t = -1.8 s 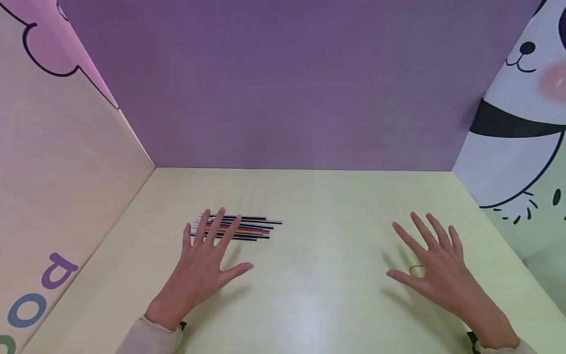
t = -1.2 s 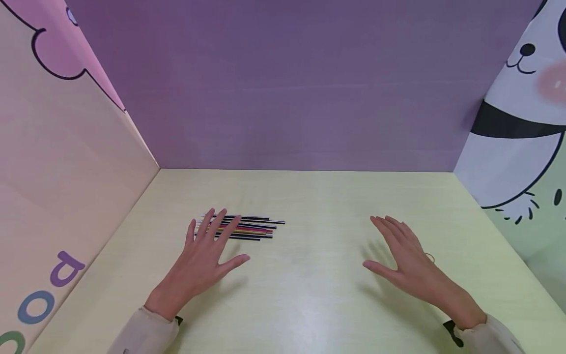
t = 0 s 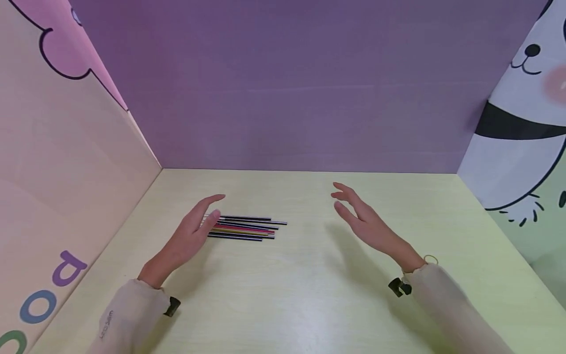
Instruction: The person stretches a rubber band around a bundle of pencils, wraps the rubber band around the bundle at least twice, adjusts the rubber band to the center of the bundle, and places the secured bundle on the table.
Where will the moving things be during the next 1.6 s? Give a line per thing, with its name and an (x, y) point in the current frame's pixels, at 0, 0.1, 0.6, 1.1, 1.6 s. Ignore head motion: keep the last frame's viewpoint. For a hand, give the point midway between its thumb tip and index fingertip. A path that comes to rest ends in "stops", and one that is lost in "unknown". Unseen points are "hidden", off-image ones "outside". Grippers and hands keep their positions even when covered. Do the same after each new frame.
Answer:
left hand: (217, 203) (213, 198) (193, 181) (174, 190) (188, 194)
right hand: (325, 194) (323, 189) (299, 189) (281, 195) (278, 195)

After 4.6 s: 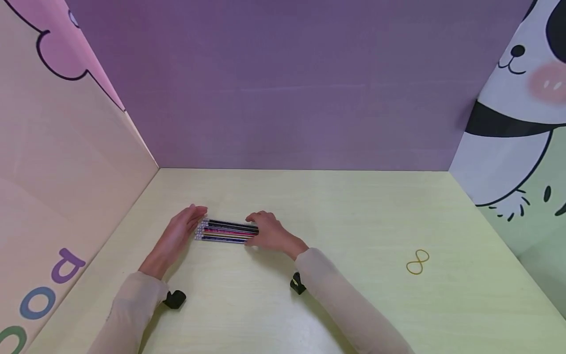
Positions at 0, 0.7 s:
right hand: (239, 229) (251, 208)

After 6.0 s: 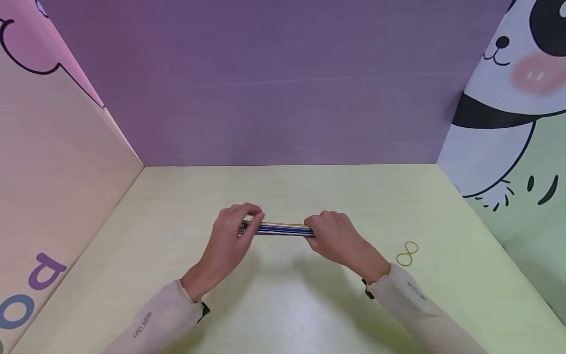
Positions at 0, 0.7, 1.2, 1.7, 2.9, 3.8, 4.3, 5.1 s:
bundle of colored pencils: (280, 229) (277, 238) (276, 240) (282, 249) (283, 271) (285, 216) (296, 234) (259, 263)
left hand: (260, 219) (256, 236) (258, 244) (283, 250) (296, 266) (289, 199) (303, 216) (278, 249)
right hand: (303, 235) (278, 213) (282, 217) (292, 230) (302, 231) (309, 225) (332, 224) (401, 247)

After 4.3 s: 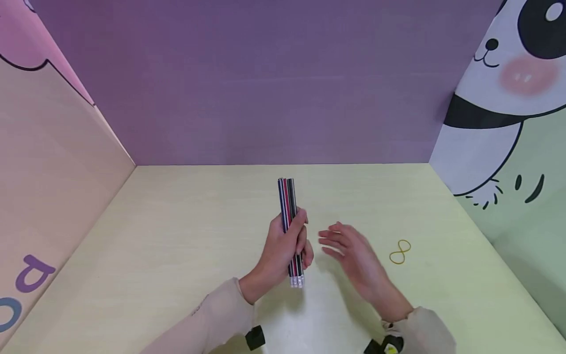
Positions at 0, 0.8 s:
bundle of colored pencils: (291, 233) (254, 263)
left hand: (298, 215) (273, 249)
right hand: (327, 223) (395, 245)

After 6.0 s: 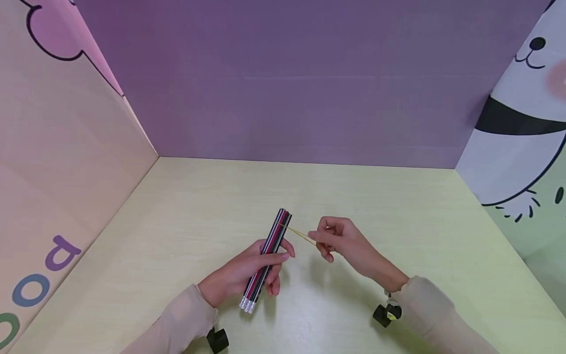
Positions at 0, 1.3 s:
yellow rubber band: (300, 234) (297, 253)
left hand: (284, 253) (286, 272)
right hand: (307, 240) (295, 261)

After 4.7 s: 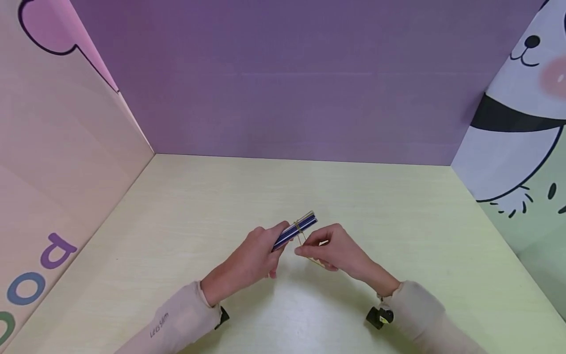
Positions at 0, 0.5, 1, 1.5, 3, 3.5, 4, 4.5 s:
bundle of colored pencils: (277, 243) (281, 254) (278, 264) (276, 253) (297, 257) (298, 258) (299, 258) (297, 268)
yellow rubber band: (301, 236) (307, 246) (309, 255) (307, 242) (329, 255) (321, 256) (314, 258) (311, 267)
left hand: (283, 242) (278, 256) (274, 262) (268, 251) (275, 248) (264, 226) (265, 228) (269, 234)
right hand: (292, 251) (300, 253) (308, 264) (310, 243) (322, 250) (307, 252) (302, 253) (297, 266)

